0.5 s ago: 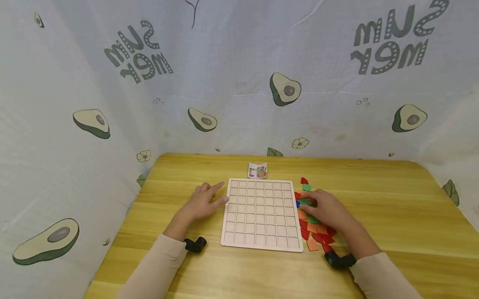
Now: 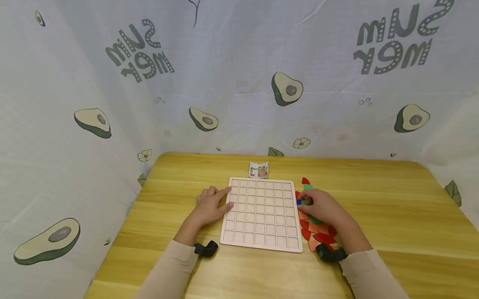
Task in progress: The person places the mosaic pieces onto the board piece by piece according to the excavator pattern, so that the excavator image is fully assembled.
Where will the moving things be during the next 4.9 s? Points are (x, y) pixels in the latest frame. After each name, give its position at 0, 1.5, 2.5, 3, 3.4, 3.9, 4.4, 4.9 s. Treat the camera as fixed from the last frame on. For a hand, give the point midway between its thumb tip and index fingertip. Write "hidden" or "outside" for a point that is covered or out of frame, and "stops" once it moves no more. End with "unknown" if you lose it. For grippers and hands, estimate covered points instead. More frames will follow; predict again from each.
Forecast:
orange square tile: (303, 214) hidden (303, 214) (304, 209) (288, 211) stops
right hand: (306, 207) (298, 205) (312, 216) (313, 214) (299, 215) (299, 215) (308, 199) (308, 205)

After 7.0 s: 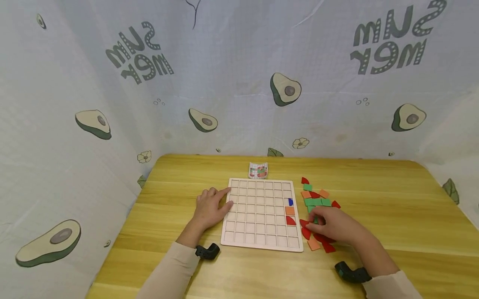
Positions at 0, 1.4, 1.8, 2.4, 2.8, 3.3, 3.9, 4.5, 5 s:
red quarter-circle tile: (304, 223) (301, 223) (292, 229) stops
orange square tile: hidden hidden (321, 209) (321, 209) (321, 209) (321, 210) (319, 210) (318, 209) (284, 230)
right hand: (318, 229) (308, 229) (300, 234) (300, 234) (303, 229) (330, 215) (330, 215) (326, 214) (295, 234)

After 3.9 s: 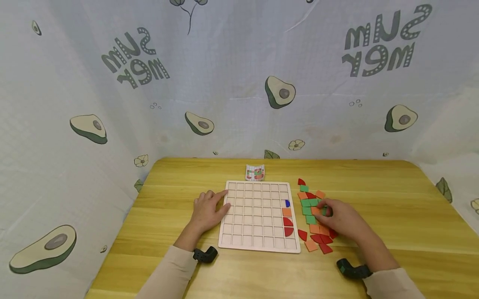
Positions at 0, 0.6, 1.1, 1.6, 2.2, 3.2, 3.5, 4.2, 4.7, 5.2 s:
orange square tile: (316, 211) (314, 210) (281, 232) stops
orange square tile: hidden hidden (325, 221) (325, 221) hidden (322, 221) (316, 219) (315, 220) (314, 215) (287, 220)
right hand: (326, 216) (322, 215) (292, 235) (289, 235) (302, 228) (333, 224) (327, 223) (326, 225) (324, 222) (300, 227)

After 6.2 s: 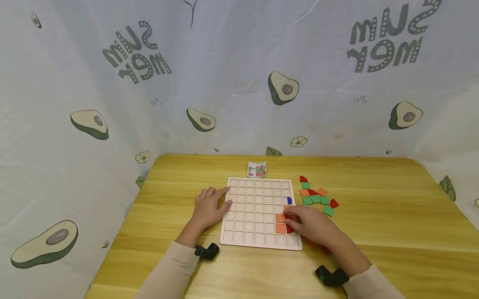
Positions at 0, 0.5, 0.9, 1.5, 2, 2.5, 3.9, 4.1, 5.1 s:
green square tile: (307, 216) (307, 216) (307, 216) (307, 216) (307, 216) hidden (294, 212) (282, 211) (279, 209)
right hand: (293, 221) (300, 215) (305, 212) (316, 208) (319, 216) (299, 224) (305, 217) (294, 215) (311, 191)

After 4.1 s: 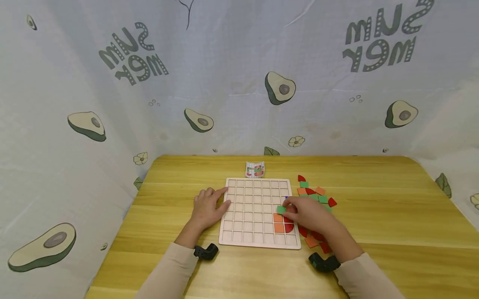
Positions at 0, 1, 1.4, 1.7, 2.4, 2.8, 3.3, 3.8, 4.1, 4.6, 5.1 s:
green square tile: (305, 199) (305, 199) (305, 199) (303, 198) (302, 199) (301, 198) (282, 197) (281, 200) (281, 199) (276, 200) (276, 200)
right hand: (293, 214) (309, 190) (317, 200) (315, 201) (314, 204) (313, 202) (294, 201) (294, 202) (292, 201) (287, 201) (295, 196)

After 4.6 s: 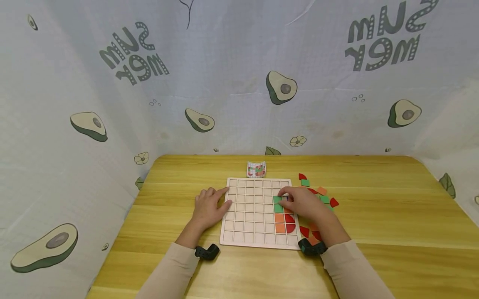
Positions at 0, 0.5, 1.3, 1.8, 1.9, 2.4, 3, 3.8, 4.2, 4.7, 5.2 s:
red quarter-circle tile: (302, 177) (302, 177) (301, 177) (300, 177) (294, 178) (276, 189) stops
orange square tile: (322, 191) (322, 191) (322, 191) (322, 191) (322, 191) (322, 191) (322, 191) (321, 189) (318, 188) (316, 184) (281, 186)
right hand: (288, 202) (297, 196) (313, 181) (308, 180) (302, 182) (284, 193) (284, 191) (330, 190) (330, 190) (327, 187) (292, 188)

